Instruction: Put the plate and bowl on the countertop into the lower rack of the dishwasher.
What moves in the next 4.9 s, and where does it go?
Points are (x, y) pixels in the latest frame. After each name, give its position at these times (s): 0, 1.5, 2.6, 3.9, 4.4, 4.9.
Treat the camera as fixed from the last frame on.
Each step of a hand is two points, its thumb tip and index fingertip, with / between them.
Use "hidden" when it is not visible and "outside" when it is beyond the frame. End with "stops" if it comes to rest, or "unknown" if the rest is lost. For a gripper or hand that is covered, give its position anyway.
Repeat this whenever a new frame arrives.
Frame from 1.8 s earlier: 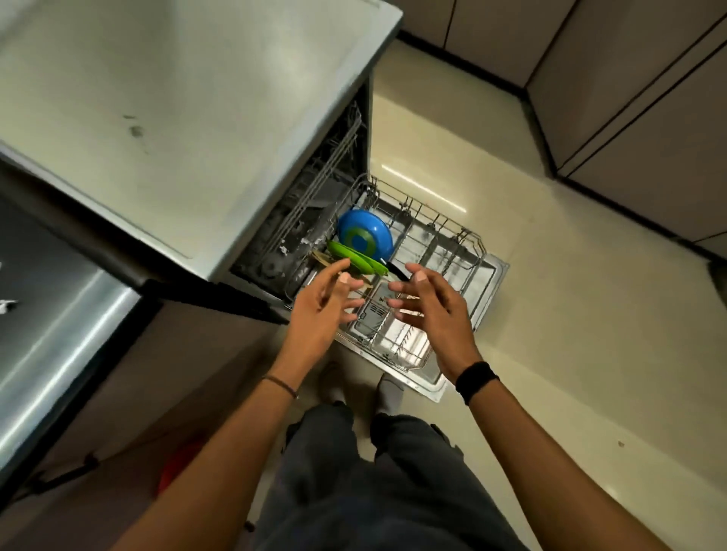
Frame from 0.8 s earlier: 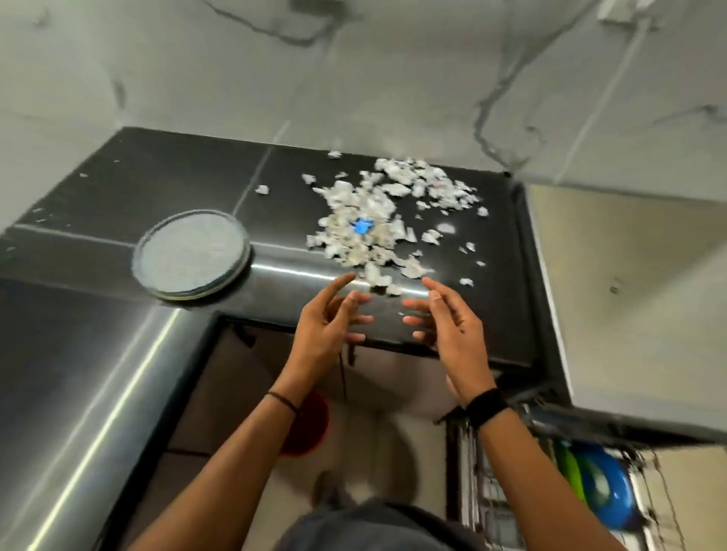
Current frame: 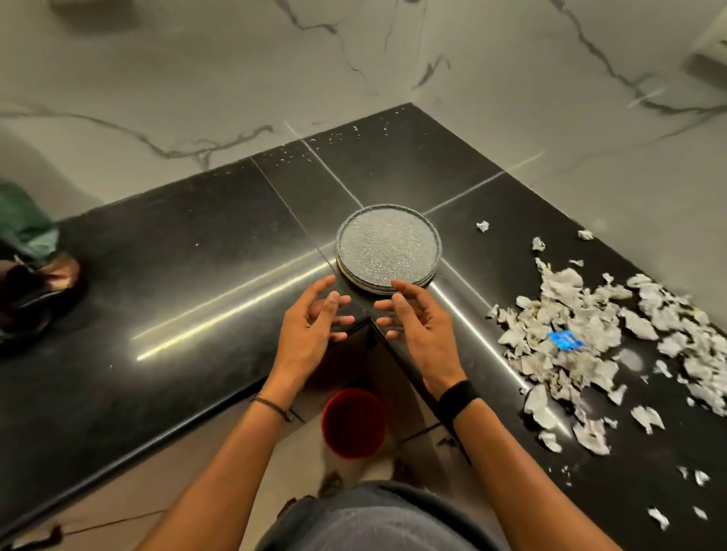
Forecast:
gray speckled plate: (389, 244) (384, 251) (449, 285) (675, 474) outside outside
gray speckled plate: hidden (383, 213) (384, 244) (601, 365) outside outside
left hand: (335, 295)/(332, 276) (319, 305)/(318, 285) (402, 303)/(399, 251) (605, 430)/(664, 386) outside outside
right hand: (395, 299)/(391, 285) (382, 301)/(389, 290) (455, 338)/(444, 283) (595, 520)/(681, 486) outside outside

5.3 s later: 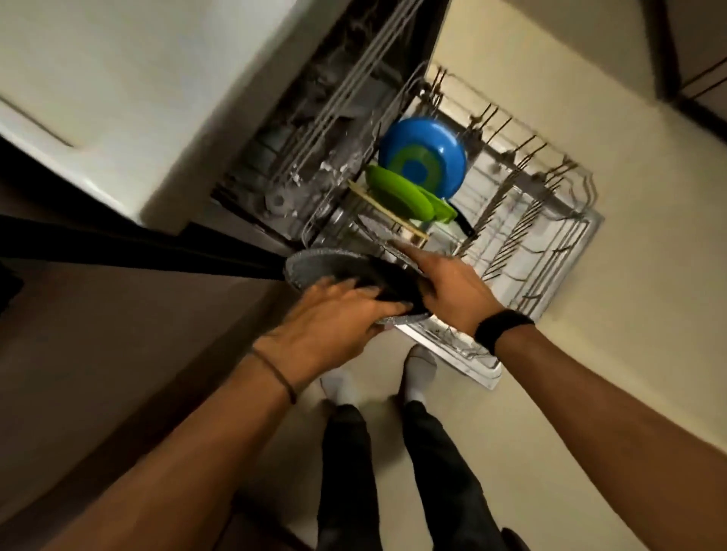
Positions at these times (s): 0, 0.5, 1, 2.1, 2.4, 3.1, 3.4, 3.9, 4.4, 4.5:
gray speckled plate: (392, 252) (362, 227) (373, 196) (376, 217) stops
gray speckled plate: (354, 282) (339, 279) (354, 240) (355, 210) (370, 229) stops
left hand: (392, 318)/(416, 290) (359, 306)/(382, 281) (366, 264)/(390, 247) (396, 260)/(393, 242) (425, 255)/(417, 214) unknown
right hand: (412, 274)/(394, 235) (356, 254)/(359, 215) (377, 218)/(383, 194) (409, 232)/(404, 222) (443, 241)/(436, 222) unknown

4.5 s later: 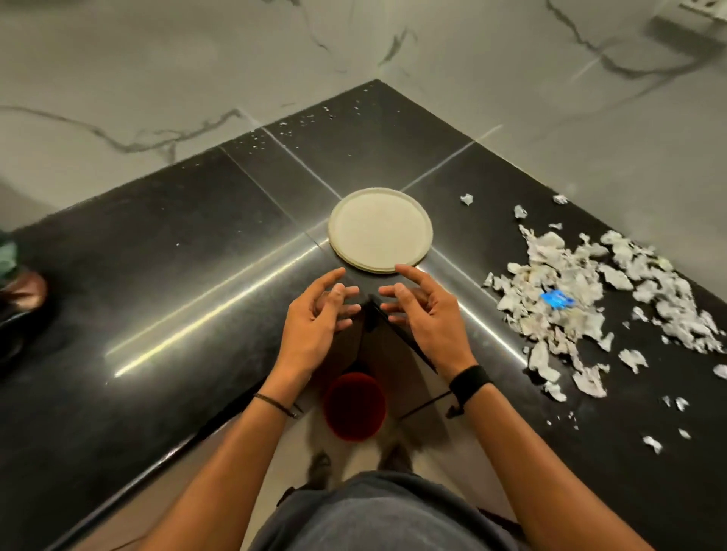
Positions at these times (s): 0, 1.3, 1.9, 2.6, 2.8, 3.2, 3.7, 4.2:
white plate: (381, 228) (374, 255) (377, 249) (440, 289) (441, 306) (582, 425) outside outside
yellow speckled plate: (375, 270) (375, 270) (375, 270) (366, 271) (364, 280) (489, 369) outside outside
left hand: (339, 286)/(343, 270) (314, 299)/(315, 282) (330, 300)/(329, 277) (379, 335)/(389, 269) (384, 329)/(391, 286) (493, 419)/(532, 381) outside outside
right hand: (398, 288)/(397, 267) (369, 306)/(369, 289) (380, 281)/(365, 245) (422, 328)/(433, 284) (422, 347)/(434, 301) (538, 464)/(582, 436) outside outside

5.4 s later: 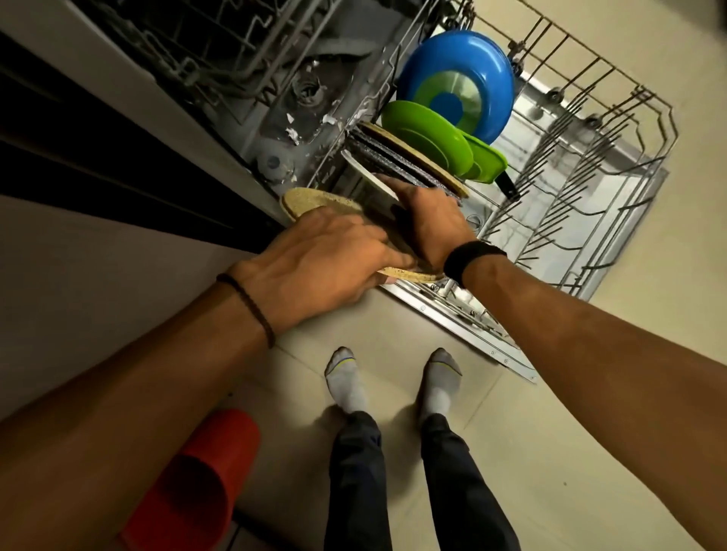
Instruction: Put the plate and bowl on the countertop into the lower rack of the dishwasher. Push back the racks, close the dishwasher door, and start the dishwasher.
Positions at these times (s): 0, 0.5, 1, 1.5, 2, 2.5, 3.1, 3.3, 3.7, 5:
white plate: (377, 182) (390, 160) (370, 160) (386, 157) (375, 159) (396, 173) (379, 160) (371, 169) (383, 199) (383, 199)
yellow speckled plate: (358, 233) (367, 217) (366, 223) (362, 222) (369, 207) (371, 197) (365, 187) (351, 169) (377, 212) (377, 212)
left hand: (401, 271)/(429, 244) (396, 252)/(427, 225) (400, 254)/(421, 232) (397, 255)/(420, 231) (397, 234)/(421, 219) (390, 225)/(414, 220) (406, 229)/(395, 216) (410, 239)/(396, 219) (441, 212)/(431, 160) unknown
right hand: (391, 209)/(377, 168) (401, 178)/(391, 155) (383, 181)/(372, 151) (399, 176)/(389, 145) (375, 179)/(374, 143) (407, 181)/(401, 156) (410, 185)/(409, 184) (414, 190)/(411, 201) (460, 198)/(454, 179) unknown

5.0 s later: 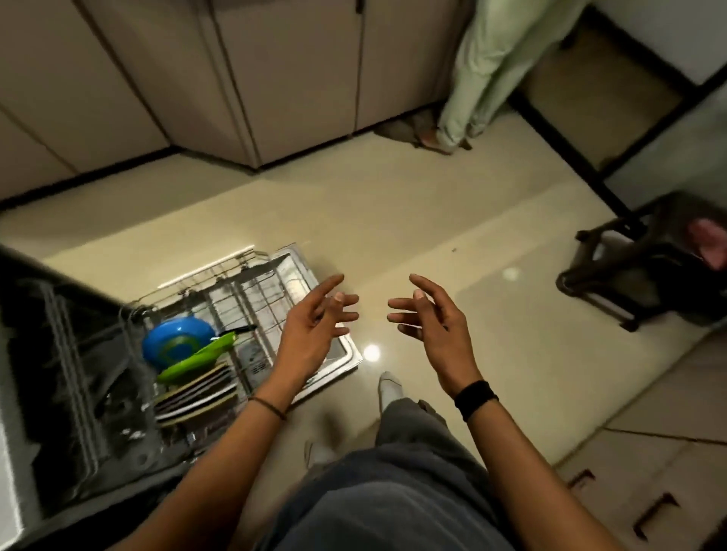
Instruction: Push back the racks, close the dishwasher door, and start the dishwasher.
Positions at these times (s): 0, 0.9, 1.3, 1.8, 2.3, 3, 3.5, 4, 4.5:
lower dishwasher wire rack: (210, 347) (210, 347) (210, 347) (210, 347) (210, 347) (240, 329) (166, 365) (108, 395) (99, 402)
left hand: (339, 294)/(342, 276) (406, 170)/(398, 162) (307, 143)/(293, 143) (243, 214)/(229, 227) (277, 278)/(276, 281) (280, 311)/(282, 305) (205, 346)/(209, 339) (137, 381)/(146, 373) (120, 391)/(130, 384)
right hand: (419, 293)/(410, 278) (473, 145)/(460, 143) (349, 100)/(336, 105) (237, 161)/(232, 177) (270, 253)/(274, 261) (271, 292)/(278, 297) (198, 327)/(205, 330) (132, 362)/(139, 365) (115, 373)/(122, 374)

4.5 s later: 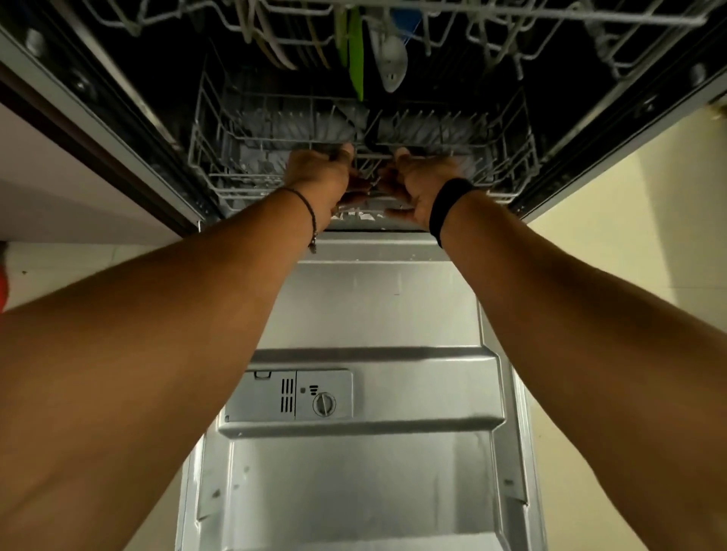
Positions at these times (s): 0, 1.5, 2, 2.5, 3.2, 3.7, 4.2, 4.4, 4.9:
stainless steel dishwasher door: (361, 409) (363, 454) (363, 501) (478, 334) outside outside outside stops
left hand: (351, 147)/(358, 169) outside outside unknown
right hand: (394, 151)/(389, 164) outside outside unknown

